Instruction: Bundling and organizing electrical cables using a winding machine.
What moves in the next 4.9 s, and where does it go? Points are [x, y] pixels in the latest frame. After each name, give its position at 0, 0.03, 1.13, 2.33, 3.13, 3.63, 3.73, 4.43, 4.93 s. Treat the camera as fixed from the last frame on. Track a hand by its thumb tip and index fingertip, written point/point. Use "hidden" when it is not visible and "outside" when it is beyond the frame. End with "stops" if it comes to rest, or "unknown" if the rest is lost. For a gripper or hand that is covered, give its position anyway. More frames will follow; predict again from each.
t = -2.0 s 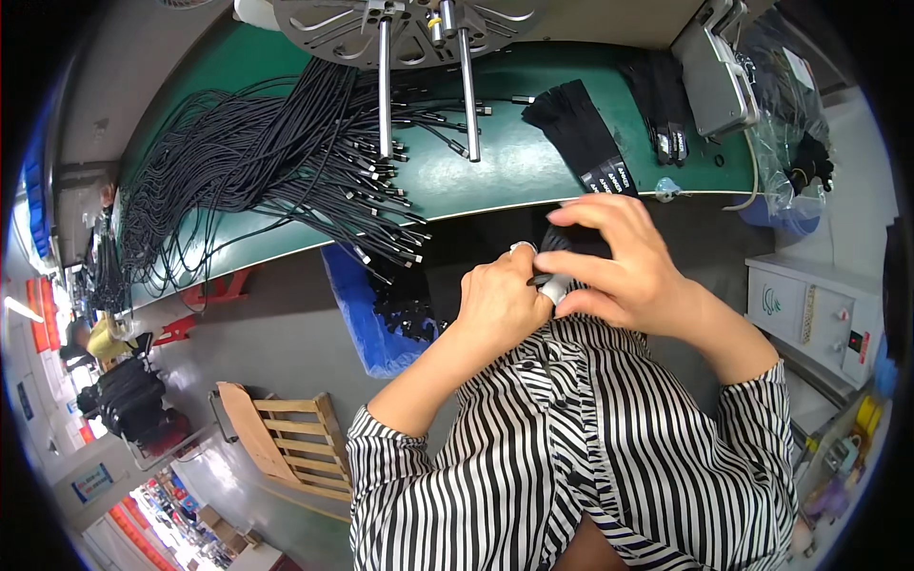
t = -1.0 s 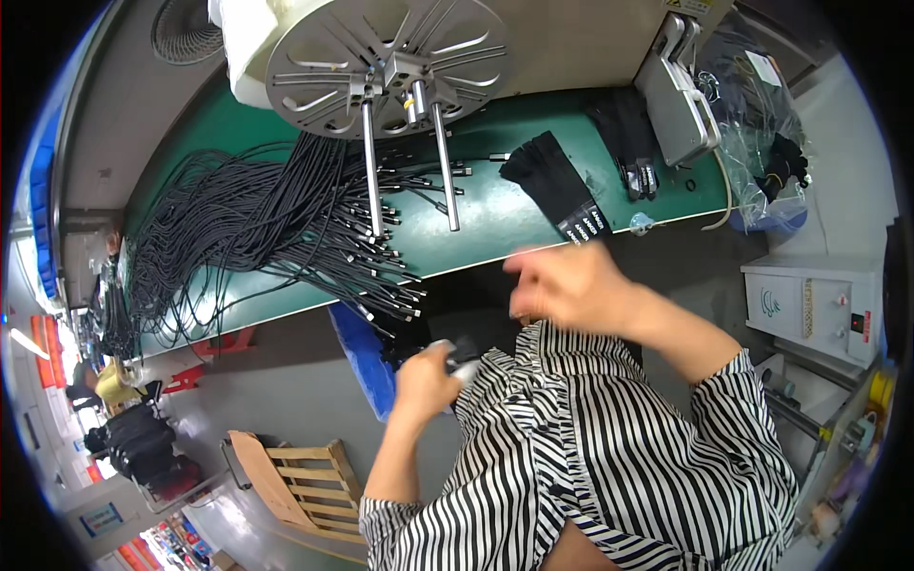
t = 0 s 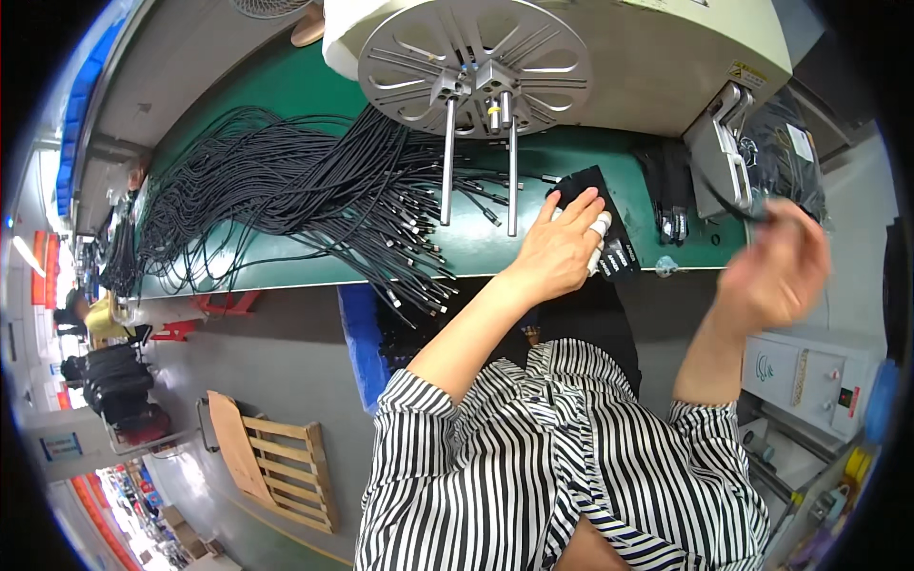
black charging cable: hidden hidden [499, 289] [458, 141] [492, 160] [472, 166] [481, 170] [484, 166] [503, 279]
black velcro strap: [731, 204] [760, 236] [546, 275] hidden hidden [473, 116] [473, 116] [492, 129] hidden
left hand: [585, 248]/[606, 215] [588, 246]/[609, 213] [524, 286]/[521, 266] [424, 185]/[427, 171] [423, 219]/[428, 204] [484, 215]/[492, 193] [474, 218]/[467, 196] [513, 169]/[511, 148] [546, 300]/[548, 284]
right hand: [759, 209]/[764, 193] [798, 250]/[805, 228] [565, 277]/[558, 258] [570, 144]/[580, 130] [591, 185]/[589, 174] [536, 229]/[525, 197] [528, 239]/[515, 200] [529, 139]/[524, 134] [557, 309]/[550, 244]

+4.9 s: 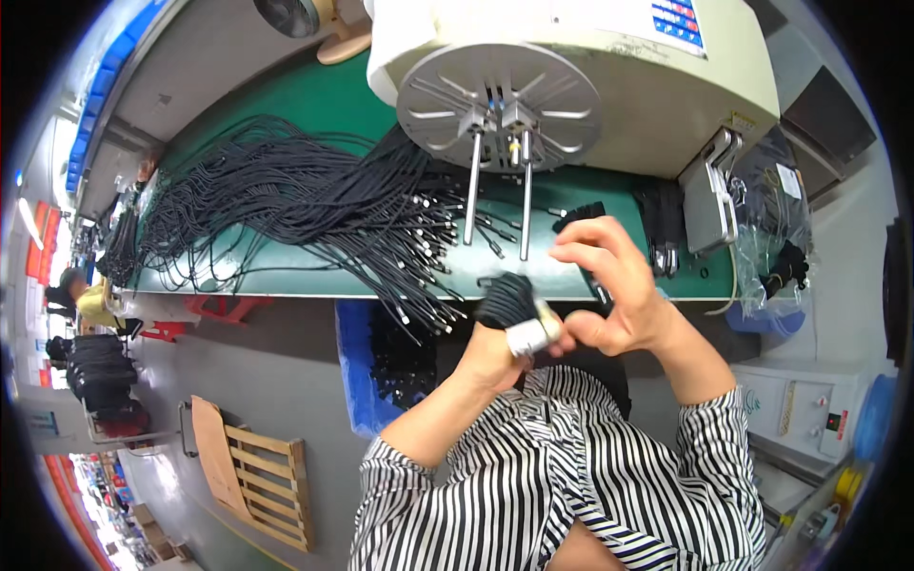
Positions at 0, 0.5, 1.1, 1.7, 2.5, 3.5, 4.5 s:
black charging cable: [507, 300] [516, 305] [526, 310] [544, 382] [534, 349] [568, 343] hidden
black velcro strap: hidden hidden [560, 302] [562, 332] [564, 368] hidden hidden
left hand: [546, 318]/[547, 306] [592, 431]/[603, 406] [568, 345]/[555, 336] [556, 411]/[550, 391] [550, 373]/[547, 359] [557, 352]/[542, 339] [477, 354]/[478, 343]
right hand: [556, 325]/[552, 266] [552, 399]/[579, 388] [564, 325]/[562, 306] [562, 367]/[556, 354] [568, 393]/[591, 392] [554, 347]/[554, 329] [599, 218]/[595, 201]

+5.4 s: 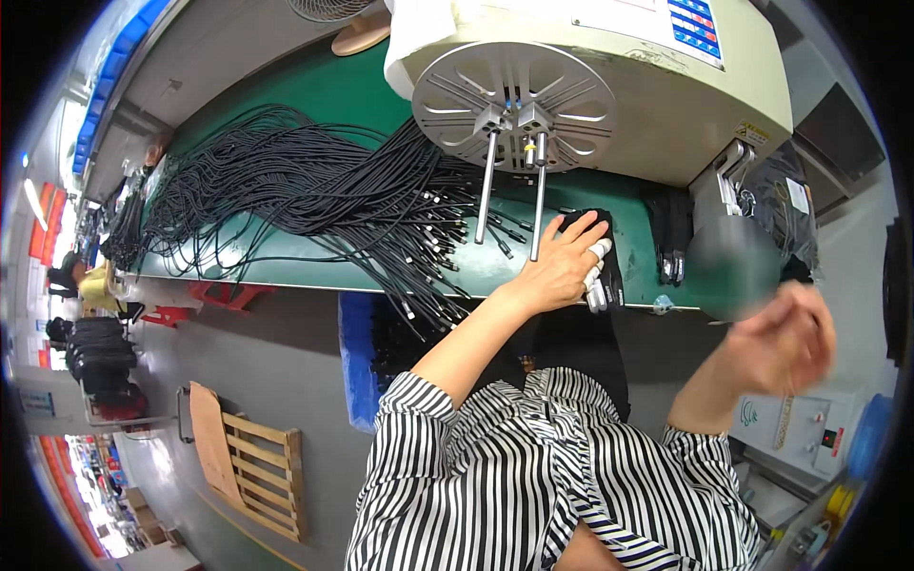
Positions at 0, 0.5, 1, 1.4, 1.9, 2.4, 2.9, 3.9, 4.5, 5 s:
black charging cable: hidden hidden [533, 289] [543, 297] [557, 249] [496, 155] [505, 176] [515, 195] [530, 194] [526, 192]
black velcro strap: [735, 264] [723, 287] [600, 293] [585, 292] [603, 264] [560, 166] [547, 162] [521, 154] stops
left hand: [598, 267]/[613, 242] [444, 232]/[442, 213] [554, 304]/[551, 282] [558, 305]/[555, 277] [514, 264]/[534, 236] [457, 191]/[461, 183] [460, 223]/[464, 210] [478, 204]/[485, 173] [478, 212]/[492, 177] [507, 212]/[527, 200]
right hand: [794, 310]/[815, 314] [722, 276]/[733, 244] [597, 293]/[597, 273] [585, 302]/[584, 280] [581, 257]/[592, 249] [578, 176]/[588, 169] [614, 215]/[615, 210] [546, 255]/[549, 238] [597, 235]/[595, 212] [669, 208]/[672, 175]

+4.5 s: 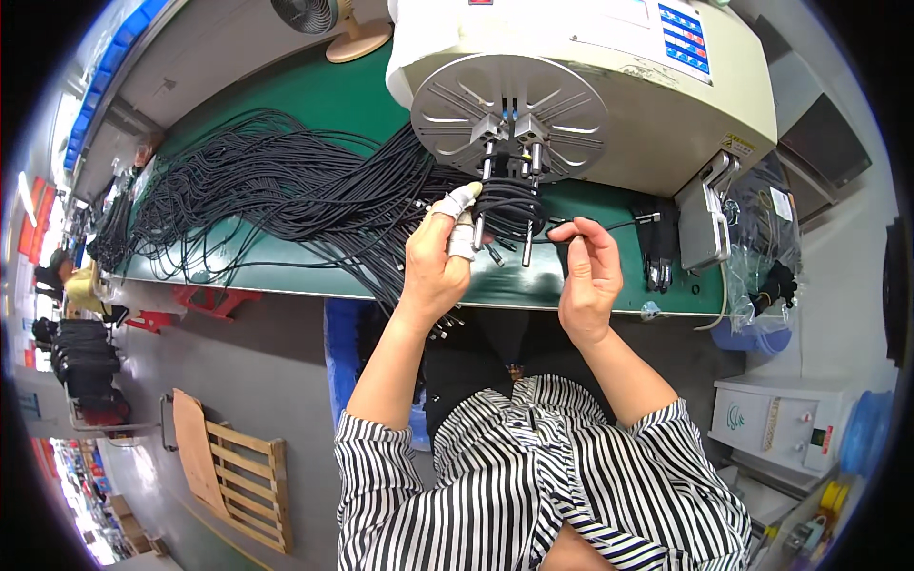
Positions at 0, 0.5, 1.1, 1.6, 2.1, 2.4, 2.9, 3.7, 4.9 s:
black charging cable: [510, 204] [506, 202] [514, 192] [497, 209] [492, 210] [497, 209] [481, 272] hidden hidden
black velcro strap: [502, 165] [502, 165] [502, 165] [502, 165] [502, 165] [504, 172] [494, 234] hidden hidden
left hand: [460, 223]/[473, 188] [489, 222]/[508, 210] [429, 247]/[427, 225] [496, 258]/[503, 252] [540, 220]/[527, 194] [528, 217]/[528, 198] [528, 280]/[530, 266] [557, 484]/[584, 446] [520, 399]/[517, 383]
right hand: [576, 242]/[574, 220] [646, 213]/[648, 182] [408, 227]/[404, 195] [551, 268]/[546, 258] [535, 194]/[531, 170] [540, 181]/[537, 178] [552, 317]/[548, 289] [538, 471]/[555, 458] [534, 399]/[536, 386]

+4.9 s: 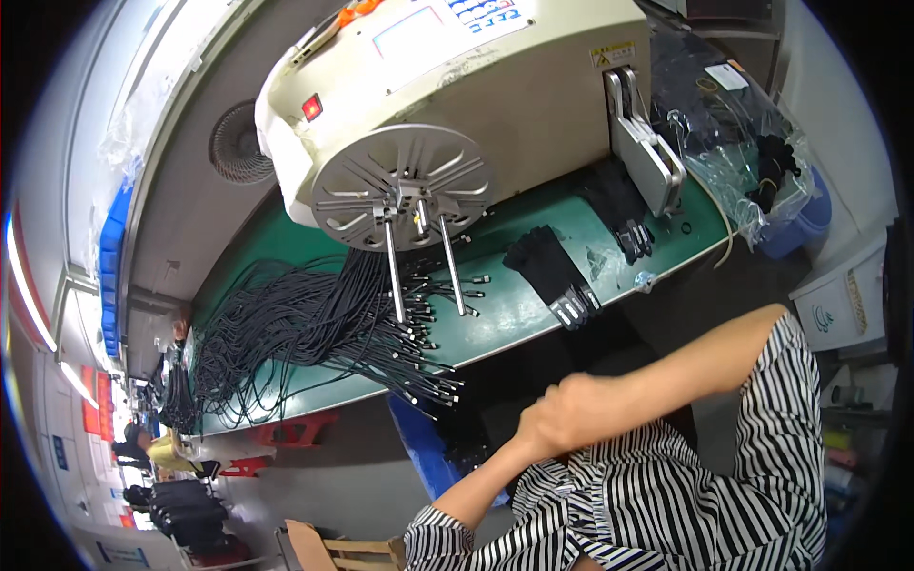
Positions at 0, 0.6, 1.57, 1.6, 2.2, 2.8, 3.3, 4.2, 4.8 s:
black charging cable: hidden [557, 477] [577, 406] [575, 405] [574, 409] [485, 448] hidden hidden hidden
black velcro strap: hidden hidden hidden hidden hidden hidden hidden [588, 296] [489, 344]
left hand: [572, 428]/[565, 414] [599, 494]/[584, 488] [576, 428]/[563, 417] [578, 428]/[564, 418] [570, 425]/[556, 418] [500, 455]/[469, 449] [527, 325]/[543, 285] [427, 301]/[415, 286] [483, 364]/[472, 349]
right hand: [565, 428]/[561, 415] [582, 461]/[601, 448] [568, 435]/[587, 433] [569, 435]/[585, 427] [557, 419]/[557, 402] [541, 364]/[539, 345] [549, 241]/[540, 227] [627, 262]/[617, 235] [504, 343]/[492, 332]

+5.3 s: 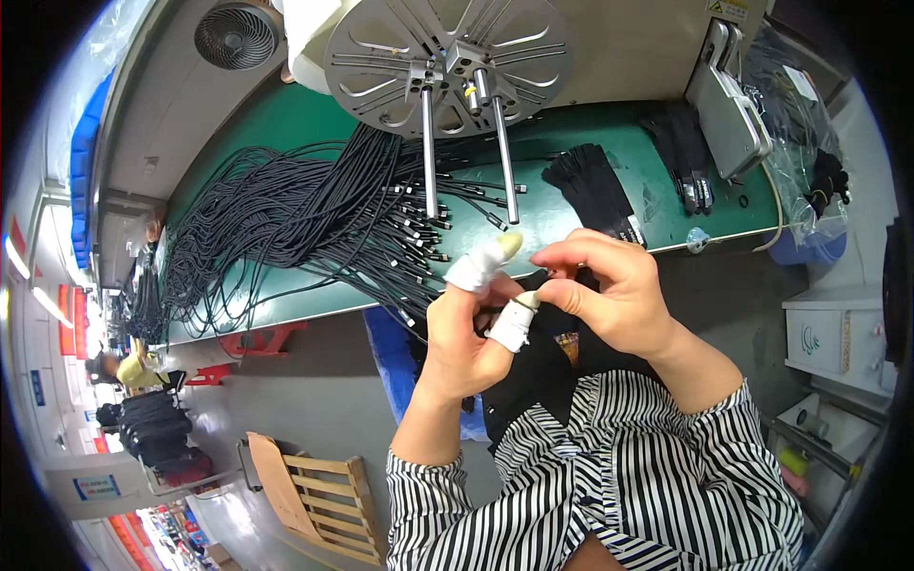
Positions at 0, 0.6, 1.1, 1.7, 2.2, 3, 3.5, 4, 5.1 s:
black charging cable: [523, 284] [451, 99] [456, 122] [462, 146] [452, 151] [453, 156] [509, 313] hidden [601, 416]
black velcro strap: [560, 277] [485, 106] hidden hidden [443, 109] [460, 113] [498, 261] hidden hidden
left hand: [521, 299]/[518, 272] [410, 133]/[413, 112] [417, 199]/[417, 188] [391, 230]/[392, 218] [473, 207]/[478, 186] [488, 152]/[500, 142] [555, 315]/[559, 297] [627, 492]/[652, 462] [586, 412]/[582, 403]
right hand: [542, 290]/[542, 263] [515, 103]/[539, 101] [599, 150]/[602, 137] [602, 179]/[600, 168] [527, 216]/[518, 190] [496, 110]/[498, 106] [568, 360]/[547, 276] [594, 487]/[618, 470] [593, 397]/[597, 386]

